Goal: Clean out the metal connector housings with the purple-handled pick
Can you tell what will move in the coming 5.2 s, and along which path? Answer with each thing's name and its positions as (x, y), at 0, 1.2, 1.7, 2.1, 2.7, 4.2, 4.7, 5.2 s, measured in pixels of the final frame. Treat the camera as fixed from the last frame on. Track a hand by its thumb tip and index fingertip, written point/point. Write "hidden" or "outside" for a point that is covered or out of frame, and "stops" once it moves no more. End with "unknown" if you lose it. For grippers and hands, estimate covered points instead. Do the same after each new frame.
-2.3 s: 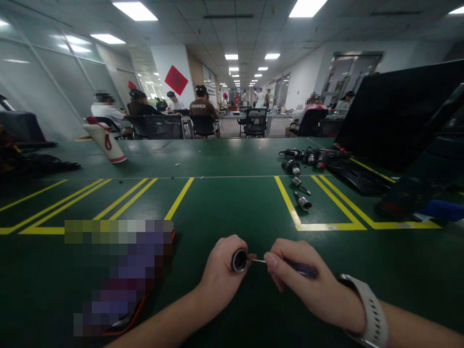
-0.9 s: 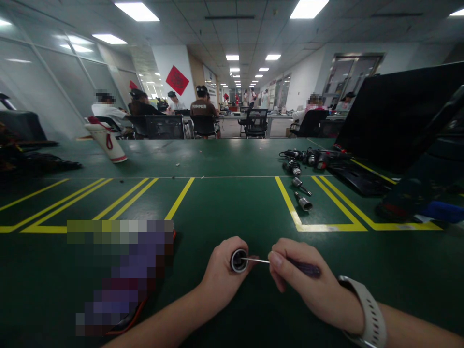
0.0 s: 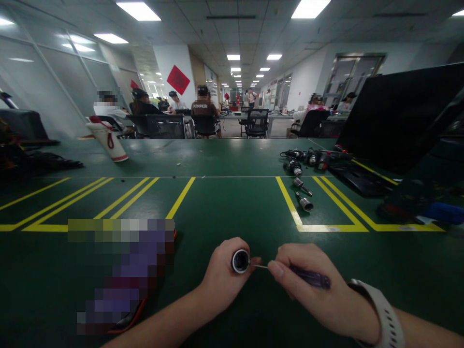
purple-handled pick: (297, 274) (288, 258) (292, 276) (289, 258) (296, 253) (348, 201) (343, 208) (313, 222)
metal connector housing: (241, 261) (238, 262) (241, 264) (241, 266) (240, 261) (337, 202) (330, 206) (328, 206)
metal connector housing: (304, 202) (304, 202) (304, 202) (304, 202) (304, 202) (304, 202) (304, 202) (287, 224)
left hand: (256, 260)/(247, 265) (255, 259)/(245, 266) (255, 261)/(246, 269) (258, 263)/(247, 272) (261, 262)/(248, 266) (248, 265)/(257, 235) (251, 267)/(261, 240) (251, 264)/(261, 241)
right hand: (269, 265)/(290, 295) (270, 244)/(275, 272) (270, 269)/(285, 300) (271, 245)/(279, 276) (280, 237)/(286, 265) (332, 206)/(333, 202) (329, 209)/(333, 204) (293, 203)/(293, 195)

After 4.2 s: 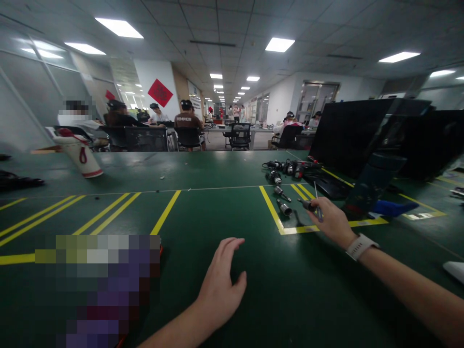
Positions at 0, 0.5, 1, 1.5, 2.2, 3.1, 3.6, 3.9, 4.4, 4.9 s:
purple-handled pick: (318, 205) (316, 211) (292, 226) (255, 248) (285, 273) (283, 276) (276, 268) (283, 285) (282, 278) (284, 285)
metal connector housing: (309, 206) (305, 210) (302, 209) (298, 209) stops
metal connector housing: (284, 208) (284, 208) (269, 227) (247, 255) (234, 266) (234, 269) stops
left hand: (238, 272)/(245, 242) (240, 273)/(248, 246) (240, 270)/(248, 247) (234, 274)/(247, 242) (246, 270)/(239, 273) (246, 269)/(237, 280) (248, 270)/(237, 283) (246, 270)/(239, 283) stops
right hand: (307, 210)/(307, 207) (305, 213)/(308, 208) (276, 210)/(275, 203) (244, 270)/(244, 249) (272, 276)/(274, 280) (268, 276)/(273, 284) (269, 269)/(271, 273) (270, 283)/(275, 291) (271, 278)/(274, 286) (270, 287)/(274, 295)

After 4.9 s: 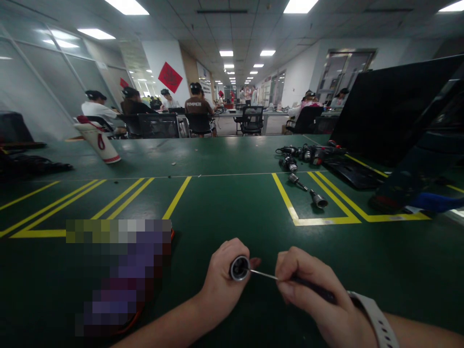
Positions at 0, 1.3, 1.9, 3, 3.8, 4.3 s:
purple-handled pick: (299, 284) (299, 286) (298, 277) (303, 285) (270, 287) (297, 291)
left hand: (253, 259)/(244, 273) (254, 259)/(243, 274) (256, 262)/(244, 273) (260, 265)/(248, 275) (258, 263)/(254, 272) (256, 263)/(249, 271)
right hand: (283, 285)/(287, 294) (283, 287)/(286, 294) (286, 279)/(290, 292) (288, 283)/(290, 293) (281, 303)/(290, 332) (286, 288)/(290, 305)

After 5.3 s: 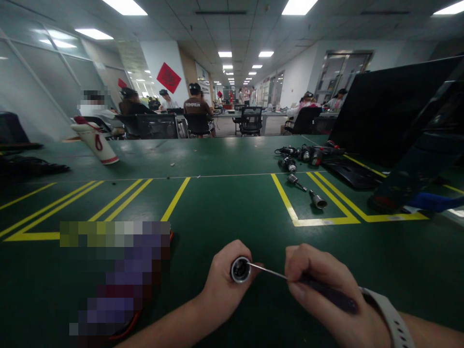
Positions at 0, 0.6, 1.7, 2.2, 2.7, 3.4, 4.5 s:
purple-handled pick: (307, 283) (261, 273) (314, 197) (296, 168) (288, 185) (271, 227) (295, 279)
metal connector housing: (241, 270) (254, 288) (310, 205) hidden hidden (308, 200) (308, 200)
metal connector housing: (294, 180) (294, 180) (294, 180) (294, 180) (280, 196) (252, 229) (242, 269)
left hand: (258, 265)/(248, 273) (266, 298)/(268, 275) (253, 272)/(265, 244) (255, 271)/(265, 247) (255, 272)/(266, 248) (254, 252)/(250, 237) (255, 262)/(246, 275)
right hand: (295, 284)/(298, 294) (259, 305)/(251, 294) (310, 212)/(307, 206) (288, 180)/(289, 173) (287, 180)/(289, 175) (261, 238)/(260, 224) (270, 268)/(276, 298)

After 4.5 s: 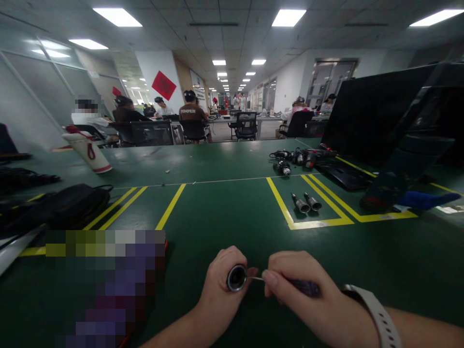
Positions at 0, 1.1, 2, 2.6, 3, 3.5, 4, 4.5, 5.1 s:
purple-handled pick: (290, 284) (290, 272) (295, 280) (290, 274) (281, 259) (279, 239) (283, 248) (282, 240) (284, 244)
metal connector housing: (236, 277) (236, 276) (238, 278) (238, 278) (237, 260) (241, 242) (244, 244) stops
left hand: (252, 269)/(242, 283) (252, 268)/(242, 281) (250, 270)/(243, 285) (251, 270)/(242, 284) (250, 256)/(245, 266) (252, 238)/(247, 245) (254, 241)/(248, 249) stops
right hand: (265, 274)/(272, 305) (269, 259)/(274, 293) (270, 266)/(278, 302) (269, 261)/(276, 296) (263, 257)/(265, 265) (264, 244)/(265, 243) (268, 249)/(269, 252) (266, 242)/(269, 245) (267, 247)/(269, 249)

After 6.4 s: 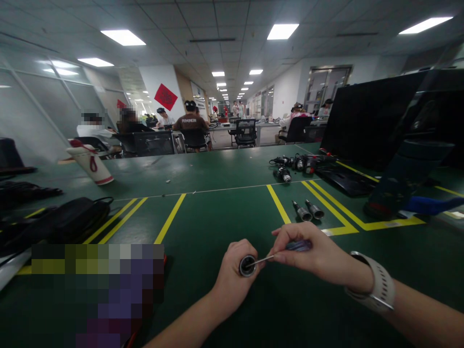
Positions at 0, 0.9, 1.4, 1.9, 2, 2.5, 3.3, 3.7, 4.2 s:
purple-handled pick: (286, 249) (285, 249) (285, 252) (287, 254) (286, 261) (287, 258) (263, 274) (266, 272) (284, 262)
metal connector housing: (247, 266) (245, 262) (246, 264) (243, 260) (244, 261) (245, 261) (241, 260) (238, 256) (242, 259)
left hand: (262, 260)/(255, 270) (261, 258)/(254, 267) (260, 259)/(252, 268) (257, 255)/(252, 264) (258, 257)/(252, 265) (258, 258)/(252, 266) (254, 254)/(249, 264) (255, 254)/(247, 261) (260, 258)/(252, 262)
right hand: (272, 259)/(276, 259) (270, 255)/(273, 256) (270, 256)/(273, 258) (273, 260)/(275, 262) (273, 264)/(273, 267) (275, 264)/(276, 268) (277, 287)/(265, 300) (277, 283)/(266, 293) (272, 273)/(265, 271)

